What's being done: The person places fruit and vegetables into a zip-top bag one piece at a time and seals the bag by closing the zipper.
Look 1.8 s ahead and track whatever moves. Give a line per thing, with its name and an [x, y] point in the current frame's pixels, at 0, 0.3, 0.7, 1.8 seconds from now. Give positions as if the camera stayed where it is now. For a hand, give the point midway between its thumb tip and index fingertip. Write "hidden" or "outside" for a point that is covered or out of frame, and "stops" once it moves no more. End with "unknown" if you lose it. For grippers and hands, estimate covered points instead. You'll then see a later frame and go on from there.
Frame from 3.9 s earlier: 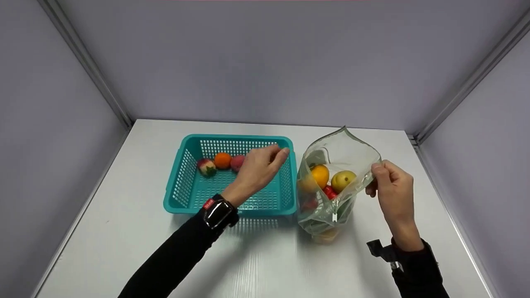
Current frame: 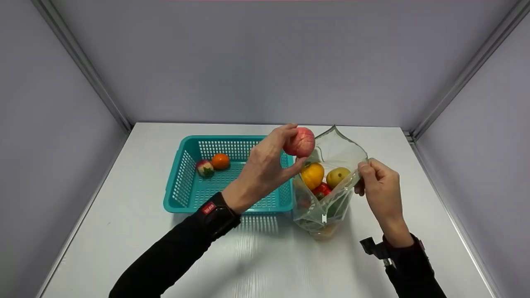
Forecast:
pink-red apple: [300, 142] [316, 153] [321, 164] [324, 186]
left hand: [301, 147] [317, 156] [323, 167] [271, 142]

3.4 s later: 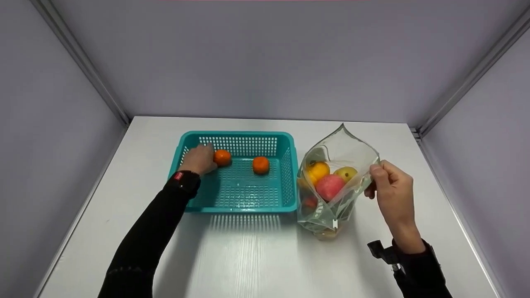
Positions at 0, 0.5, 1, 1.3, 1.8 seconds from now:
red and cream fruit with green leaves: hidden hidden hidden [209, 158] [215, 149]
left hand: [210, 160] [209, 163] [212, 167] [213, 167] [218, 149]

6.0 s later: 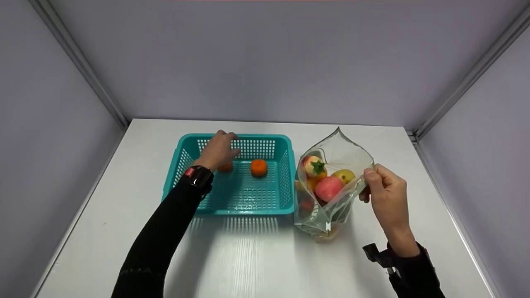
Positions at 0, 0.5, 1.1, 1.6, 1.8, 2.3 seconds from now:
small orange tangerine: [225, 165] [226, 164] [226, 163] [228, 162] [230, 159] [248, 154]
left hand: [236, 145] [231, 152] [223, 163] [226, 164] [230, 162] [250, 151]

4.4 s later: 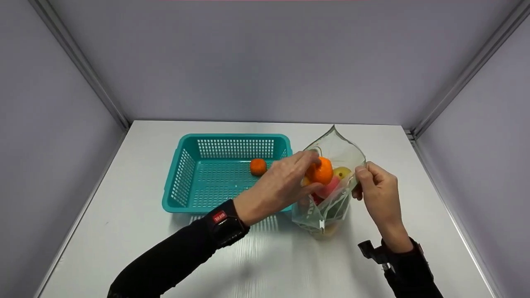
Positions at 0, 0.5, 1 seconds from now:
clear zip-top bag: [327, 185] [327, 185] [335, 178]
small orange tangerine: [320, 171] [316, 187] [315, 197]
left hand: [320, 176] [301, 159] [296, 158]
right hand: [356, 175] [358, 175] [370, 166]

